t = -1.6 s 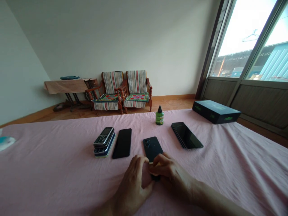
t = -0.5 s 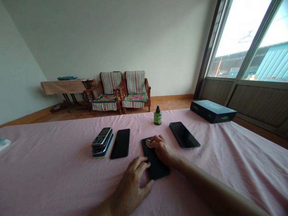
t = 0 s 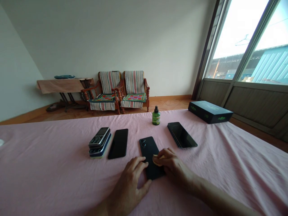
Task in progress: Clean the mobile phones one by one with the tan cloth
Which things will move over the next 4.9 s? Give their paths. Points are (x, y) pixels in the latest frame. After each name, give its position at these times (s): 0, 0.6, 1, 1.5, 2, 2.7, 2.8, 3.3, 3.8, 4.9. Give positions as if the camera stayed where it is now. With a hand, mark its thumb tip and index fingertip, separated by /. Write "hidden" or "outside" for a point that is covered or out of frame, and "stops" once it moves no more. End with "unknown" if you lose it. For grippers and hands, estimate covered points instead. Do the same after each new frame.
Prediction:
small tan cloth: (156, 160) (154, 150) (154, 152) (146, 144) (147, 142) (143, 144) (143, 144) (143, 143) (144, 143) (143, 140)
right hand: (163, 163)/(154, 168) (161, 153)/(153, 157) (162, 155)/(154, 160) (153, 147)/(146, 150) (152, 145)/(146, 147) (150, 147)/(141, 148) (148, 145)/(140, 147) (147, 145)/(141, 148) (150, 146)/(142, 144) (148, 142)/(141, 144)

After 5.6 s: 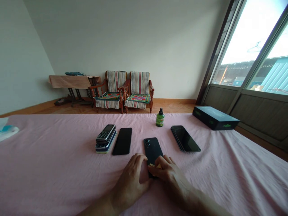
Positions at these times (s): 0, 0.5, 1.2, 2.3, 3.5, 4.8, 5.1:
small tan cloth: (154, 166) (164, 165) (166, 169) (165, 195) (154, 159) (191, 155) (191, 155)
dark teal smartphone with patterned back: (154, 155) (155, 157) (155, 157) (156, 157) (146, 154) stops
left hand: (144, 178)/(150, 164) (148, 179)/(152, 166) (150, 179)/(152, 166) (149, 180)/(152, 166) (146, 155)/(144, 159) (148, 158)/(144, 165) (148, 157)/(143, 165)
right hand: (156, 173)/(146, 174) (170, 169)/(163, 173) (173, 173)/(167, 180) (168, 189)/(161, 197) (153, 159)/(150, 161) (194, 155)/(193, 163) (194, 156)/(191, 162)

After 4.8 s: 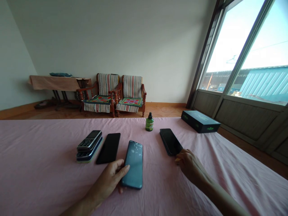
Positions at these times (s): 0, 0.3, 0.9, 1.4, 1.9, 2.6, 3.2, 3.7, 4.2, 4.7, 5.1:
small tan cloth: (178, 160) (177, 159) (185, 150) (187, 148) (185, 149) (184, 148) (185, 148) (183, 151) (183, 151) (172, 158) (169, 161)
dark teal smartphone with patterned back: (134, 164) (133, 164) (161, 148) (173, 140) stops
black smartphone: (109, 148) (109, 148) (109, 148) (109, 148) (109, 148) (109, 148) (109, 148) (110, 148) (122, 154) (137, 170) (138, 172)
left hand: (133, 166)/(129, 174) (133, 165)/(129, 173) (160, 148)/(158, 153) (173, 141)/(171, 141) (171, 144)/(169, 144) (175, 154)/(170, 152) (159, 157)/(157, 151) (115, 160)/(114, 146) (123, 165)/(122, 145) (134, 196)/(129, 165) (129, 196)/(131, 177)
right hand: (181, 159)/(179, 168) (180, 160)/(178, 167) (188, 149)/(184, 148) (189, 147)/(185, 147) (187, 147)/(183, 147) (186, 148)/(183, 145) (186, 148)/(184, 145) (185, 152)/(182, 149) (184, 152)/(180, 150) (178, 162)/(169, 155) (175, 164)/(165, 159)

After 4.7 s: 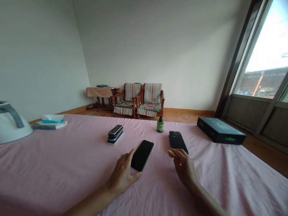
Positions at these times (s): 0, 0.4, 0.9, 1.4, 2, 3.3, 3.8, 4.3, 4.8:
small tan cloth: (171, 154) (169, 156) (160, 152) (151, 139) (148, 147) (147, 142) (143, 150) (140, 151) (142, 142)
left hand: (138, 172)/(137, 149) (135, 170)/(137, 158) (133, 170)/(136, 165) (133, 168)/(135, 171) (133, 167)/(135, 171) (132, 169)/(136, 171) (132, 171)/(135, 172) (132, 170)/(135, 172) (131, 172)/(131, 174)
right hand: (177, 158)/(169, 151) (174, 159)/(166, 153) (166, 155)/(159, 148) (154, 141)/(149, 141) (153, 149)/(146, 149) (151, 145)/(145, 145) (145, 152)/(141, 153) (144, 153)/(138, 156) (146, 145)/(140, 147)

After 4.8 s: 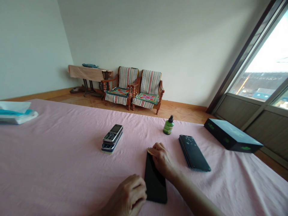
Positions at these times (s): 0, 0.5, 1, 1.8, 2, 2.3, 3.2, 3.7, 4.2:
small tan cloth: (150, 151) (152, 153) (147, 152) (156, 148) (162, 150) (152, 147) (165, 169) (163, 167) (165, 172)
left hand: (141, 201)/(144, 209) (141, 199)/(146, 206) (142, 200)/(151, 200) (144, 198)/(152, 199) (145, 196)/(151, 197) (145, 196)/(148, 199) (146, 193)/(151, 198) (144, 194)/(152, 198) (143, 196)/(152, 199)
right hand: (156, 155)/(149, 158) (157, 157)/(149, 158) (152, 151)/(147, 156) (160, 150)/(156, 155) (165, 151)/(161, 155) (157, 149)/(152, 154) (170, 173)/(162, 175) (170, 174)/(161, 176) (170, 179)/(161, 180)

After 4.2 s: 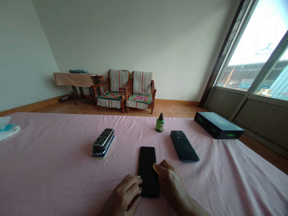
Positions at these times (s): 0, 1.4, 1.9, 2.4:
small tan cloth: (157, 169) (141, 178) (138, 171) (139, 182)
left hand: (135, 195)/(144, 197) (128, 200)/(137, 199) (132, 209)/(141, 209) (127, 209)/(138, 208)
right hand: (162, 174)/(153, 177) (149, 179)/(138, 184) (145, 171)/(136, 177) (147, 183)/(134, 188)

